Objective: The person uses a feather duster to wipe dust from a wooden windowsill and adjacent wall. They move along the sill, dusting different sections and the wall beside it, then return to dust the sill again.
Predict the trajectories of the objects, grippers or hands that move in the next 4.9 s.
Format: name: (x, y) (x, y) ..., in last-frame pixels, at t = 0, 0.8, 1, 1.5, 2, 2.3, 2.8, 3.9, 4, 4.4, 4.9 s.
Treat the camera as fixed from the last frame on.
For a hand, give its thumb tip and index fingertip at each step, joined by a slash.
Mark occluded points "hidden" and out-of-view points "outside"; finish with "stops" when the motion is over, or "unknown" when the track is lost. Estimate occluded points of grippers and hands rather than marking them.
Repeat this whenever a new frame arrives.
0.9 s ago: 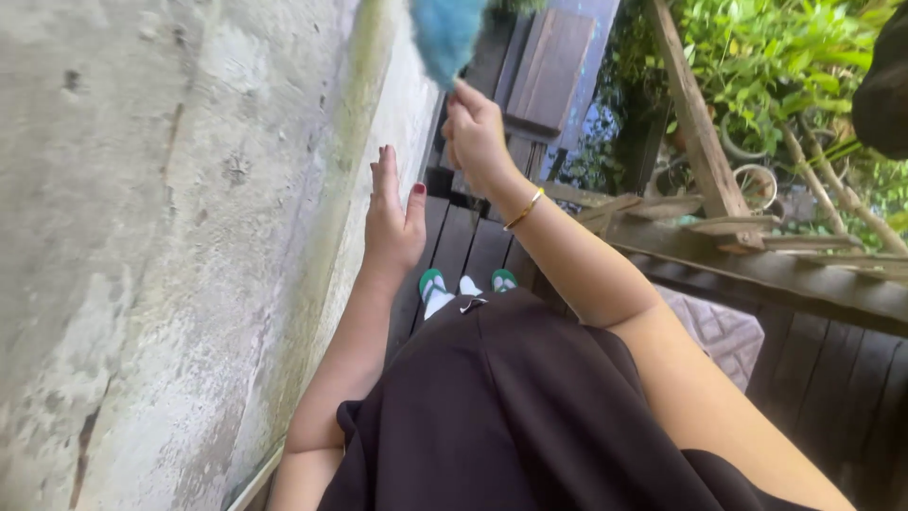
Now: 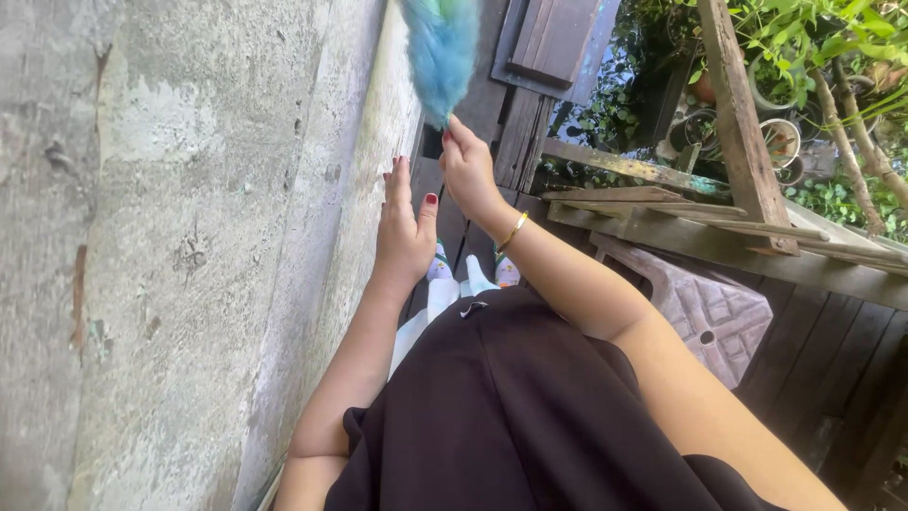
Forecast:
multicolored feather duster: (441, 43) outside outside outside outside (435, 68) (533, 120) (864, 468) (862, 486) (791, 424) (744, 367)
left hand: (429, 194)/(404, 157) (420, 153)/(369, 89) (422, 163)/(365, 89) (426, 209)/(372, 138) (437, 250)/(384, 186) (457, 272)/(405, 222) (524, 278)/(496, 227) (780, 477)/(800, 440) (779, 483)/(796, 448) (733, 426)/(749, 405) (704, 379)/(717, 360)
right hand: (447, 136)/(437, 115) outside (457, 26)/outside (426, 145)/(399, 86) (500, 95)/(468, 41) (486, 171)/(466, 135) (557, 214)/(550, 186) (778, 500)/(764, 493) (774, 507)/(763, 502) (722, 424)/(725, 420) (685, 370)/(687, 367)

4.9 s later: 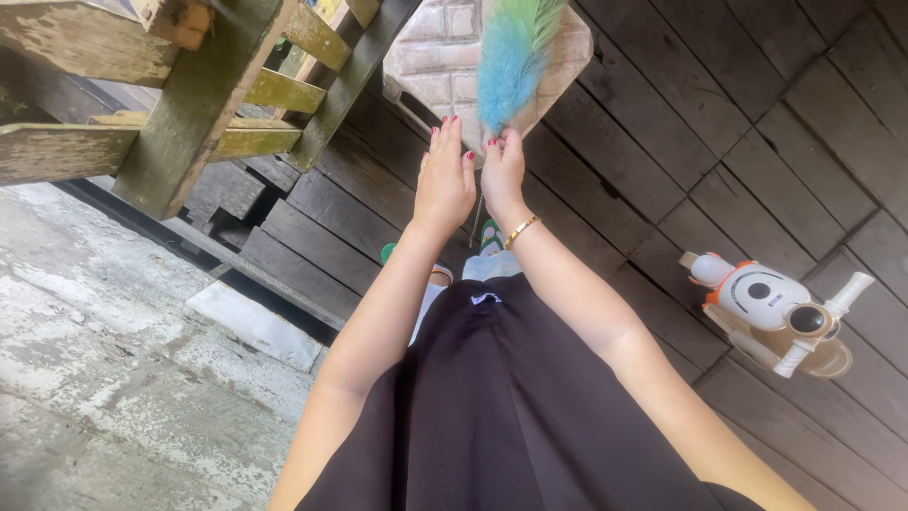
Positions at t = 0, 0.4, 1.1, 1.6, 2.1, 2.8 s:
multicolored feather duster: (514, 60) (508, 58) (491, 89) stops
left hand: (470, 155)/(458, 119) (469, 151)/(457, 120) (468, 184)/(450, 136) (374, 337)/(319, 296) outside outside
right hand: (495, 140)/(494, 134) (478, 144)/(490, 128) (477, 183)/(475, 145) (370, 353)/(323, 329) outside outside

